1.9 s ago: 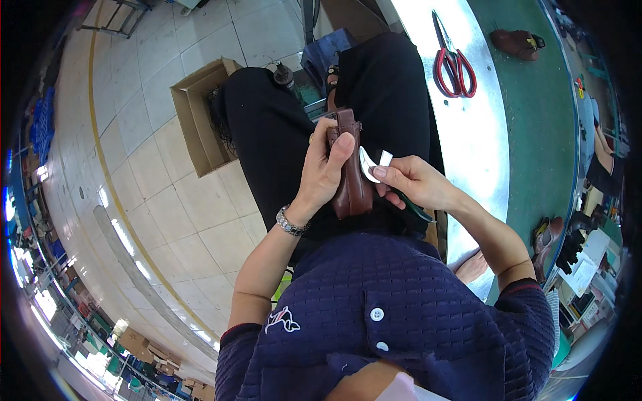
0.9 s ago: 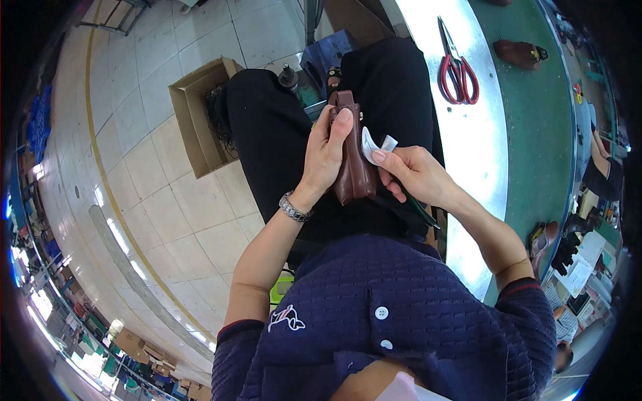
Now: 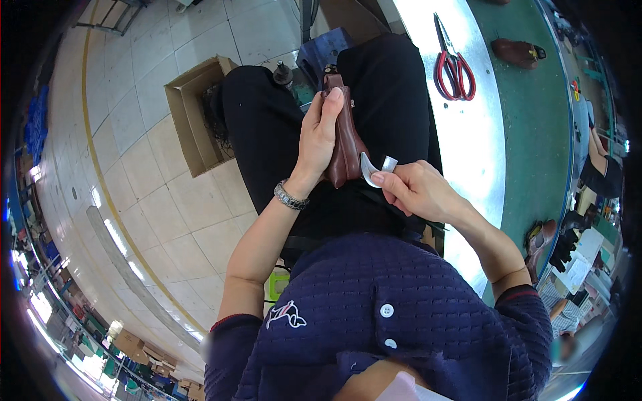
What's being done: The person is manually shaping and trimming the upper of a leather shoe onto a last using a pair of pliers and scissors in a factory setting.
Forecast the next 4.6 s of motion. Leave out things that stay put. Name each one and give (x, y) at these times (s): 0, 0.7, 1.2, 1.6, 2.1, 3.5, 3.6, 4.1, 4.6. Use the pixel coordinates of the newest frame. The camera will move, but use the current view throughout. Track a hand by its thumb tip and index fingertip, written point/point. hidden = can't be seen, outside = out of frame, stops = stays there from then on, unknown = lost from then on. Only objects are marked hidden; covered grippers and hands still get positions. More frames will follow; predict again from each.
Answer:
brown leather boot on a last: (344, 138) (348, 145) (346, 147) (348, 157) (343, 146) (354, 183) (369, 191) (450, 174) (546, 145)
green-handled lasting pliers: (391, 186) (392, 192) (397, 191) (393, 182) (460, 140) hidden hidden (469, 161) (469, 161)
left hand: (335, 90)/(348, 99) (340, 100)/(350, 111) (331, 103)/(348, 112) (336, 113)/(350, 119) (306, 102)/(343, 108) (316, 104)/(364, 124) (318, 102)/(373, 112) (481, 139)/(472, 93) (448, 56)/(434, 21)
right hand: (373, 174)/(396, 204) (374, 185)/(400, 213) (378, 178)/(401, 210) (374, 180)/(413, 195) (460, 146)/(465, 133) (405, 98)/(386, 95) (420, 99)/(400, 96) (402, 92)/(389, 86) (515, 159)/(515, 148)

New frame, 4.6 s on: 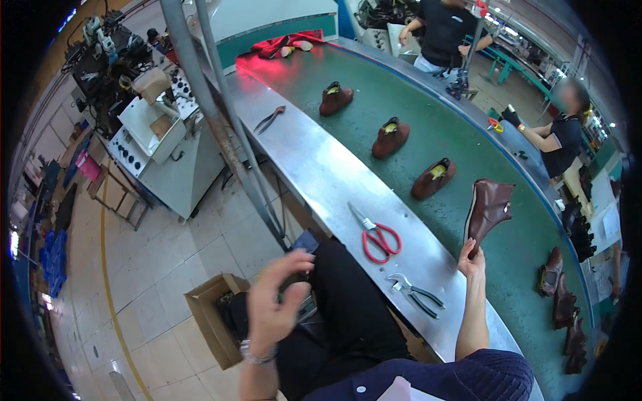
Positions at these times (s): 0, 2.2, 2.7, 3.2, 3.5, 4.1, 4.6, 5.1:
brown leather boot on a last: (487, 213) (504, 243) stops
brown leather boot on a last: (433, 179) (433, 179) (433, 179) (433, 179) (434, 190) (319, 326) (274, 314) (272, 301)

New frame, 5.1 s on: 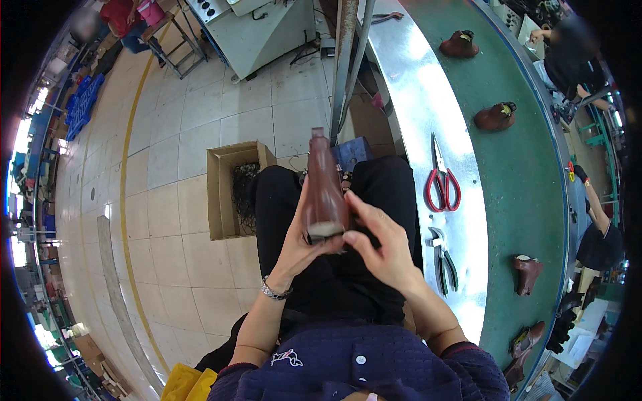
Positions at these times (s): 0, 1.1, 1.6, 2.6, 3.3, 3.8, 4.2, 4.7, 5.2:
brown leather boot on a last: (324, 190) (353, 211) (364, 204) (349, 205) (368, 243) (365, 239) (341, 229) (338, 234) (342, 245)
black zip tie: hidden (350, 189) (376, 169) (341, 211) hidden hidden hidden hidden hidden
left hand: (342, 240)/(313, 183) (355, 199)/(342, 171) (371, 212)/(352, 175) (312, 202)/(334, 191) (374, 252)/(365, 228) (373, 247)/(368, 226) (333, 224)/(351, 204) (327, 230)/(355, 205) (347, 219)/(350, 219)
right hand: (344, 238)/(352, 193) (373, 226)/(377, 199) (379, 221)/(375, 211) (371, 254)/(368, 219) (386, 258)/(387, 241) (386, 253)/(397, 245) (347, 278)/(360, 226) (339, 280)/(354, 233) (352, 275)/(356, 241)

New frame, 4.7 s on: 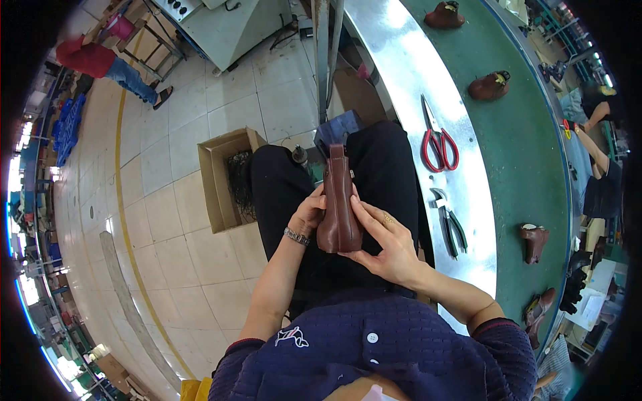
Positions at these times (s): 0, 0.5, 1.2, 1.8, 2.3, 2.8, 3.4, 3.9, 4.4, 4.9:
brown leather boot on a last: (338, 204) (344, 215) (339, 215) (300, 195) (274, 206) (311, 190) (310, 189) (309, 194) stops
green-handled lasting pliers: (447, 220) (447, 220) (447, 220) (447, 220) (447, 220) (421, 206) (321, 160) (318, 159) (317, 148) (279, 97)
black zip tie: hidden hidden hidden (293, 179) (261, 187) (300, 167) (303, 170) (303, 173) stops
left hand: (327, 202)/(352, 174) (346, 188)/(348, 189) (329, 189)/(343, 185) (299, 198)/(288, 172) (261, 204)/(274, 196) (303, 180)/(303, 168) (297, 142)/(307, 127) (295, 143)/(304, 128) (294, 136)/(304, 132) (292, 146)/(298, 132)
right hand: (345, 251)/(354, 200) (358, 245)/(357, 210) (339, 257)/(354, 213) (318, 166)/(317, 137) (441, 229)/(458, 208) (415, 210)/(413, 191) (324, 167)/(330, 142) (325, 185)/(326, 146) (337, 176)/(326, 133) (306, 134)/(297, 81)

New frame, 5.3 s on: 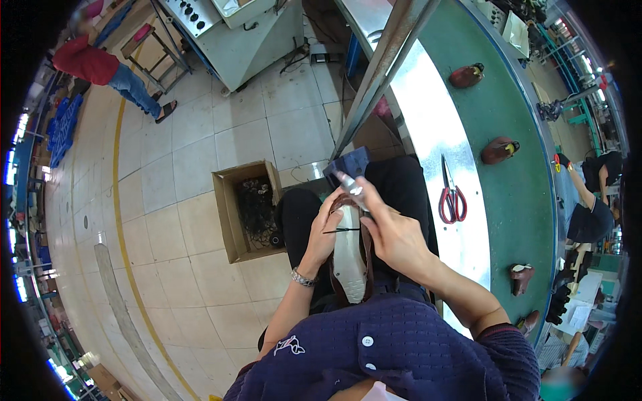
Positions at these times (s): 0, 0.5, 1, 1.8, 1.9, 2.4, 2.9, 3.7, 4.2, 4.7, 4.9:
brown leather boot on a last: (350, 251) (349, 247) (366, 243) (363, 266) (361, 267) (366, 265) (371, 241) (349, 247) (353, 248) stops
green-handled lasting pliers: (356, 192) (436, 162) (437, 175) stops
red-handled scissors: (451, 193) (451, 193) (451, 193) (451, 193) (451, 193) (451, 193) (451, 193) (451, 193) (475, 260) (386, 282) (386, 279)
left hand: (339, 212)/(342, 191) (355, 244)/(338, 218) (371, 286)/(346, 231) (361, 251)/(352, 229) (353, 258)/(345, 224) (354, 257)/(352, 223) (346, 240)/(338, 218) (344, 236)/(326, 214) (336, 228)/(335, 225) (334, 232)/(334, 230) (338, 230)/(334, 223)
right hand: (366, 221)/(363, 179) (431, 174)/(436, 149) (384, 279)/(387, 241) (372, 291)/(375, 268) (368, 296)/(374, 263) (368, 293)/(377, 259) (387, 245)/(390, 210) (448, 210)/(458, 200) (477, 263)/(467, 254) (401, 279)/(378, 294) (383, 283)/(385, 295)

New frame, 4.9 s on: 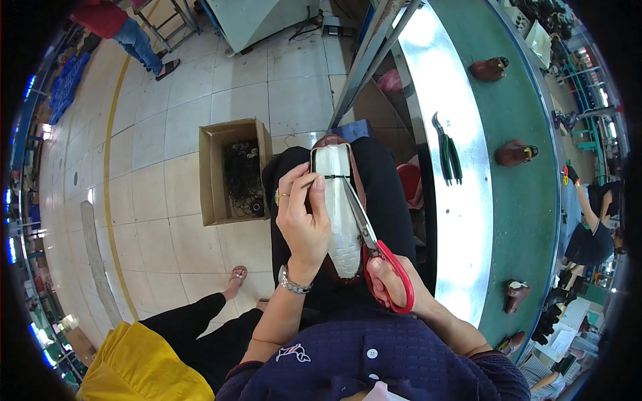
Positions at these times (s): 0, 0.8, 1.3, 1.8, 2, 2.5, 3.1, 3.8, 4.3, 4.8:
brown leather boot on a last: (338, 209) (349, 210) (349, 210) (385, 147) (379, 150) (381, 152) (377, 145) stops
green-handled lasting pliers: (446, 148) (446, 148) (443, 136) (463, 157) (444, 155) (419, 154) (442, 98) (430, 124) (409, 141) (403, 122)
red-handled scissors: (375, 249) (473, 229) (488, 222) stops
black zip tie: (331, 176) (173, 181) hidden hidden hidden hidden hidden hidden hidden hidden
left hand: (320, 181)/(316, 174) (155, 181)/(156, 172) (376, 217)/(375, 177) (399, 127)/(388, 118) (392, 123)/(376, 112) (383, 176)/(383, 124) (387, 172)/(388, 132) (383, 166)/(384, 135) (381, 167)/(386, 145) (360, 171)/(359, 135)
right hand: (370, 260)/(370, 278) (479, 224)/(488, 220) (435, 143)/(449, 132) (453, 165)/(452, 139) (439, 171)/(431, 134) (418, 181)/(415, 142) (434, 131)/(437, 90) (429, 147)/(427, 98) (417, 164)/(401, 116) (421, 164)/(394, 111)

